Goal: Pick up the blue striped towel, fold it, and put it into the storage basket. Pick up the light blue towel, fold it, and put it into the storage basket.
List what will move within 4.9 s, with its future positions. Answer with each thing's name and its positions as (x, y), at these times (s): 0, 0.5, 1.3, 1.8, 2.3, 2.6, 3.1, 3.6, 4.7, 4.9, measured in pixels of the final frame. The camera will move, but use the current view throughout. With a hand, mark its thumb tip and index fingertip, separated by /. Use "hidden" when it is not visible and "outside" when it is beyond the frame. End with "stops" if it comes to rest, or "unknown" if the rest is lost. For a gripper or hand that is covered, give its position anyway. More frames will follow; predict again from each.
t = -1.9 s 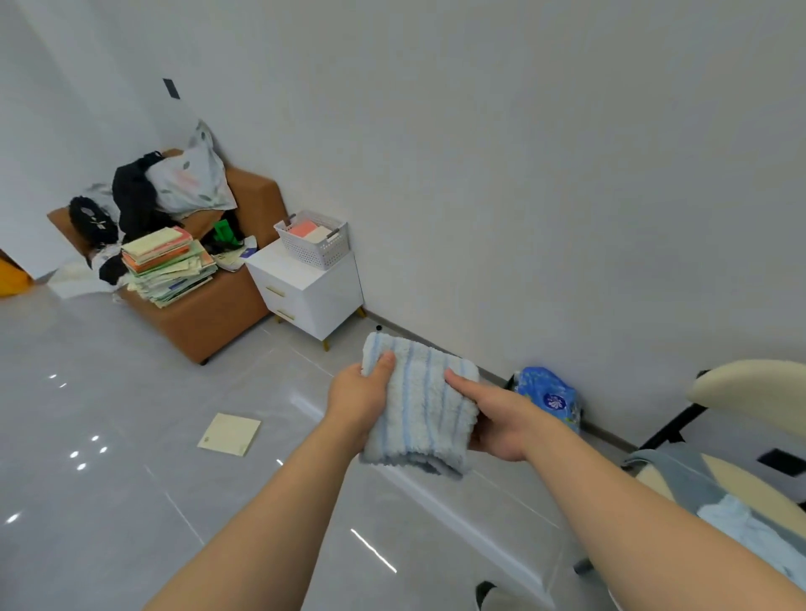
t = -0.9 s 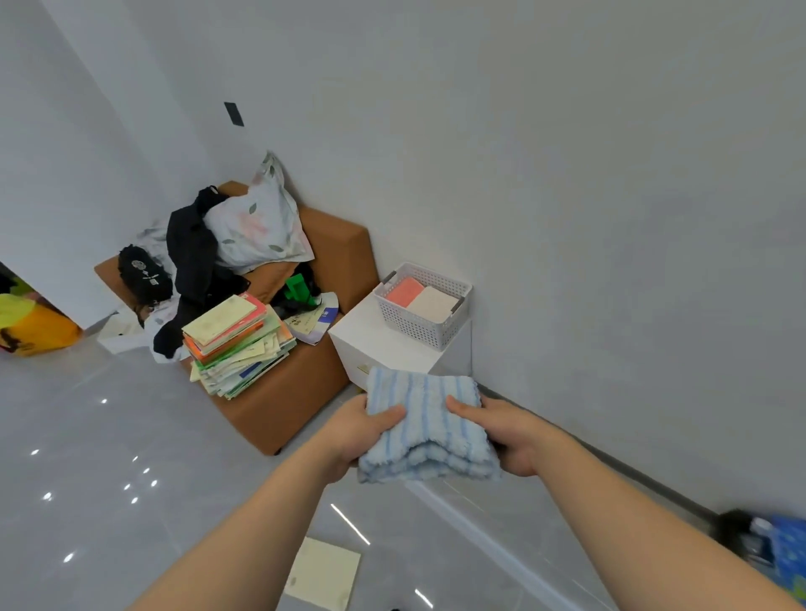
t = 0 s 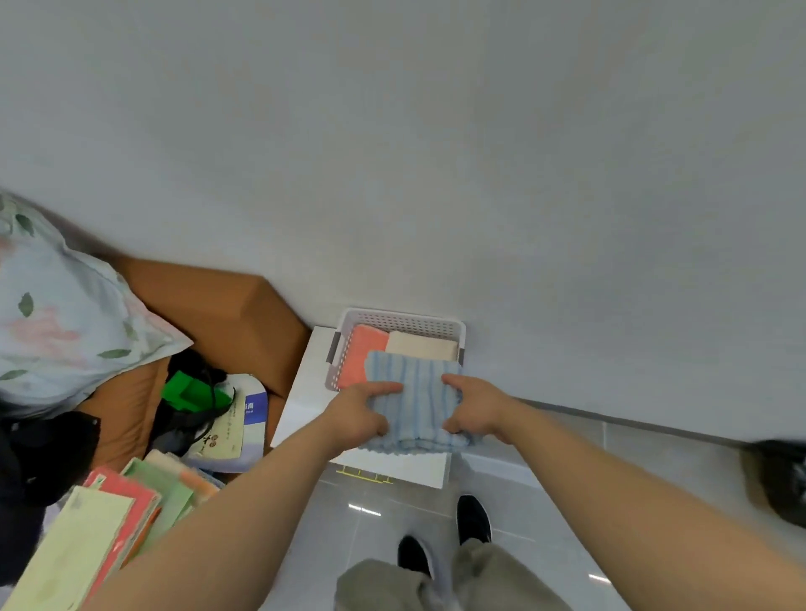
blue striped towel: (416, 401) (410, 346) (406, 332) (472, 388) hidden hidden hidden hidden hidden hidden
left hand: (383, 428)/(401, 388) (393, 381)/(408, 351) (403, 376)/(409, 347) outside unknown
right hand: (445, 425)/(444, 372) (430, 380)/(443, 348) (445, 366)/(449, 357) outside unknown

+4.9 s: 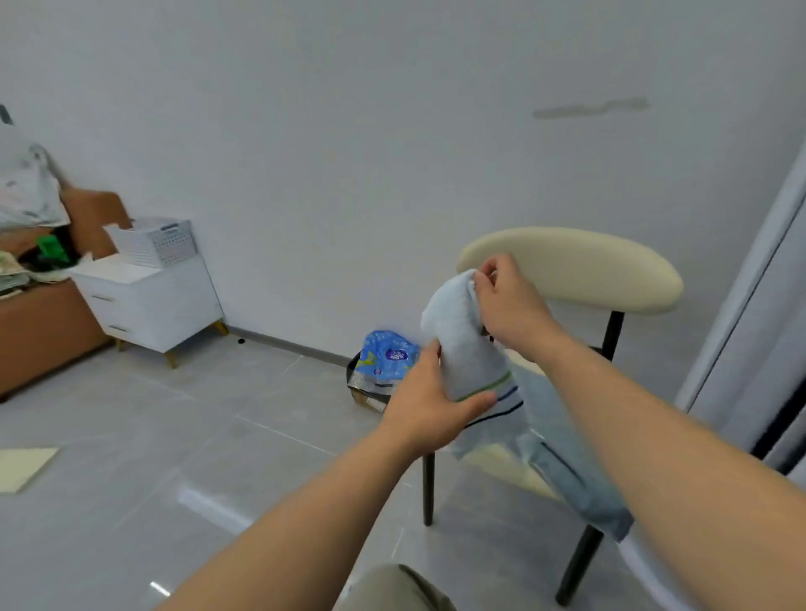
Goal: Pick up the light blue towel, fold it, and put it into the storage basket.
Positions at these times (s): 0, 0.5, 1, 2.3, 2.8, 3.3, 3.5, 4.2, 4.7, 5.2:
light blue towel: (466, 353) (445, 395) (434, 384) (449, 379) (459, 379) (444, 391) (435, 373) (443, 365) (451, 379) (457, 374)
left hand: (497, 394)/(449, 342) (390, 329)/(395, 323) (381, 353)/(389, 313) (321, 301)/(340, 275) (431, 371)/(385, 347) (342, 357)/(344, 357) (338, 372)/(344, 372) (368, 382)/(391, 349) (363, 430)/(393, 424) (484, 444)/(450, 441)
right hand: (480, 270)/(480, 277) (462, 299)/(459, 265) (430, 346)/(461, 297) (436, 357)/(444, 338) (464, 262)/(466, 276) (469, 287)/(459, 280) (490, 276)/(481, 269) (501, 234)/(498, 255) (455, 248)/(456, 259) (448, 237)/(445, 254)

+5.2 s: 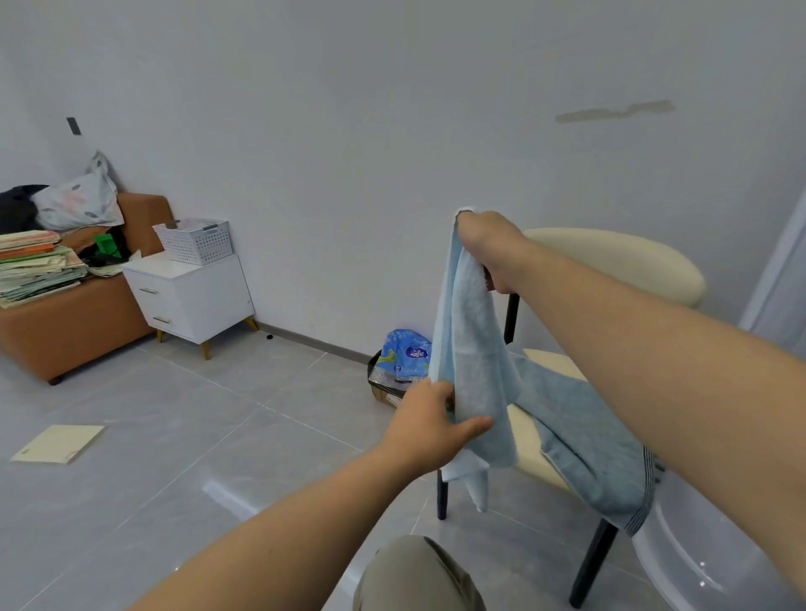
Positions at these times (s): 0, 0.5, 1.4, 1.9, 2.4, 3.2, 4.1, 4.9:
light blue towel: (471, 359) (467, 390) (456, 420) (445, 423) (439, 423) (403, 447) (486, 379) (524, 360)
left hand: (492, 416)/(460, 414) (388, 406)/(372, 419) (366, 356)/(358, 348) (323, 349)/(347, 344) (367, 327)/(359, 314) (403, 375)/(390, 347) (387, 346)/(369, 359) (444, 285)/(435, 289)
right hand: (463, 223)/(460, 239) (544, 274)/(541, 279) (589, 342)/(575, 353) (564, 347)/(564, 351) (544, 384)/(551, 380) (411, 323)/(411, 327) (577, 260)/(571, 265) (634, 293)/(632, 288)

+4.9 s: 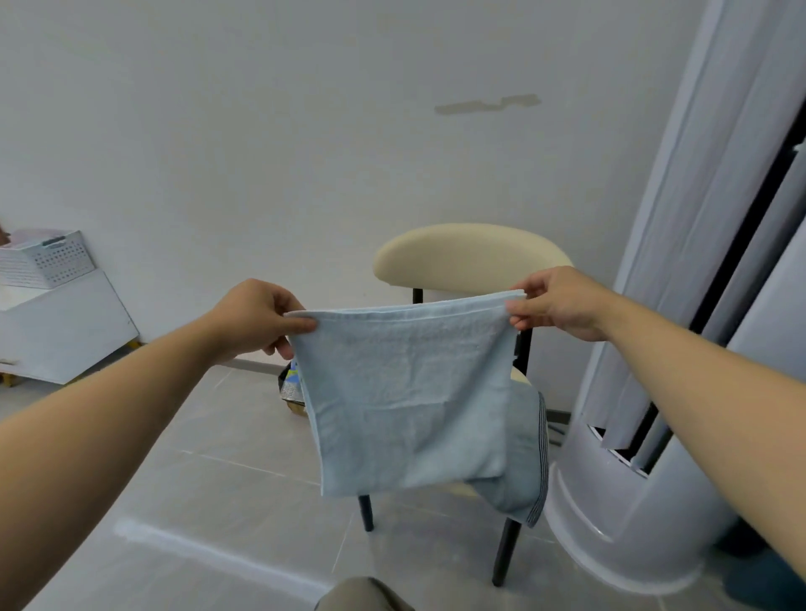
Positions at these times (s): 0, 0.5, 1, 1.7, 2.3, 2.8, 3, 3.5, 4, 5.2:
light blue towel: (408, 394) (405, 291) (423, 422) (430, 448) (398, 426) (394, 435) (390, 445) (315, 405) (320, 407) (329, 406)
left hand: (312, 323)/(301, 329) (317, 236)/(308, 243) (355, 463)/(350, 452) (372, 496)/(360, 508) (384, 491)/(395, 488) (382, 494)/(383, 487) (346, 466)/(361, 456) (282, 319)/(299, 317) (260, 304)/(291, 306) (262, 306)/(289, 308)
right hand: (508, 308)/(508, 301) (504, 218)/(505, 220) (526, 425)/(526, 439) (522, 494)/(526, 499) (401, 490)/(396, 479) (409, 508)/(387, 498) (430, 495)/(412, 491) (398, 486)/(382, 475) (338, 490)/(349, 489) (403, 476)/(403, 495)

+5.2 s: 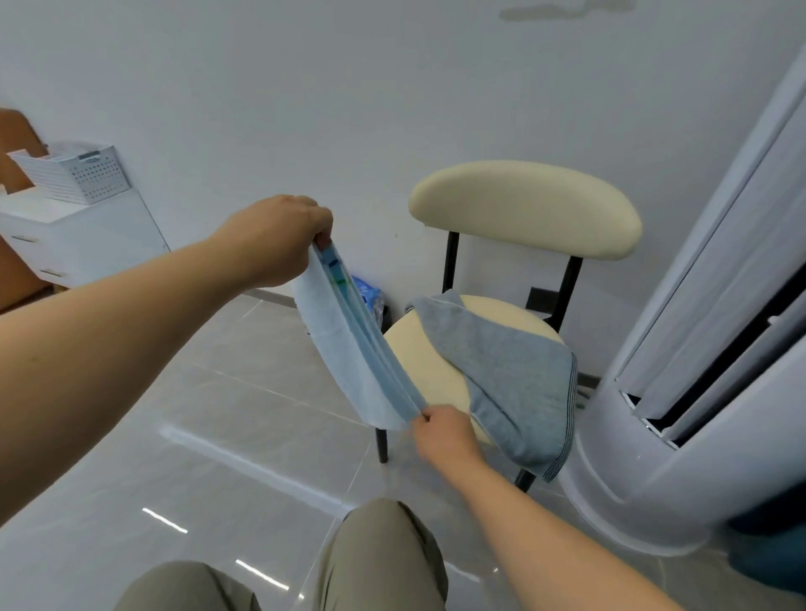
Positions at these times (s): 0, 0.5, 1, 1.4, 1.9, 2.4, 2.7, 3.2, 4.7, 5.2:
light blue towel: (355, 343) (430, 356) (470, 332) (474, 372) (465, 374) (457, 387) (441, 396) (409, 397) (363, 407) (332, 370)
left hand: (290, 228)/(319, 235) (315, 307)/(332, 304) (373, 307)/(376, 304) (398, 372)/(394, 360) (380, 372)/(408, 357) (378, 365)/(392, 338) (390, 367)/(400, 325) (403, 356)/(424, 318) (379, 320)/(361, 337) (310, 296)/(306, 305)
right hand: (424, 419)/(423, 438) (551, 343)/(566, 358) (595, 308)/(583, 319) (557, 390)/(572, 391) (566, 401)/(539, 377) (557, 396)/(549, 365) (510, 384)/(506, 335) (422, 387)/(427, 322) (388, 367)/(396, 384) (375, 358)/(384, 370)

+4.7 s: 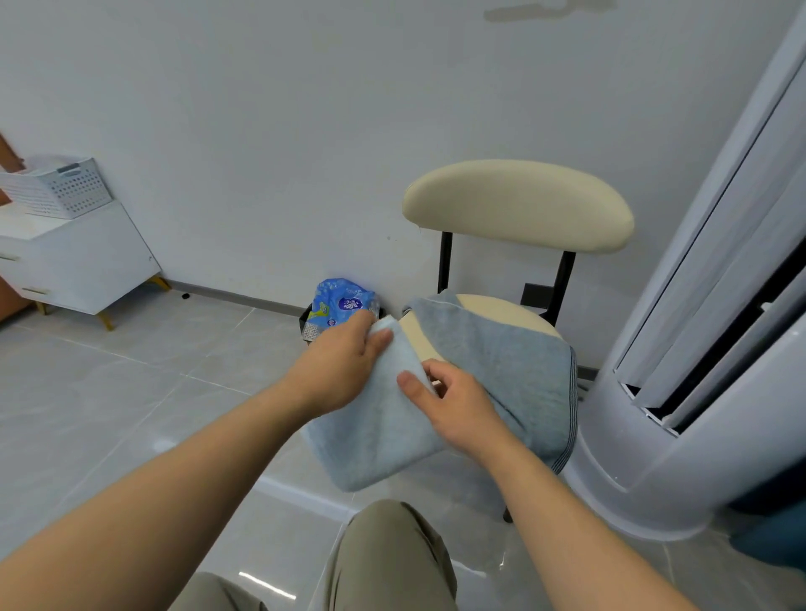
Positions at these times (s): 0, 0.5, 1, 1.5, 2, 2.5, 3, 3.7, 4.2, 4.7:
light blue towel: (375, 416) (340, 379) (219, 289) outside outside outside outside outside outside (1, 137)
left hand: (387, 327)/(369, 345) (313, 305)/(309, 315) (172, 218)/(178, 246) outside outside outside outside outside outside outside
right hand: (398, 374)/(406, 391) (384, 366)/(392, 377) (259, 262)/(257, 280) outside outside outside outside outside outside/(11, 116) (15, 138)/(18, 135)

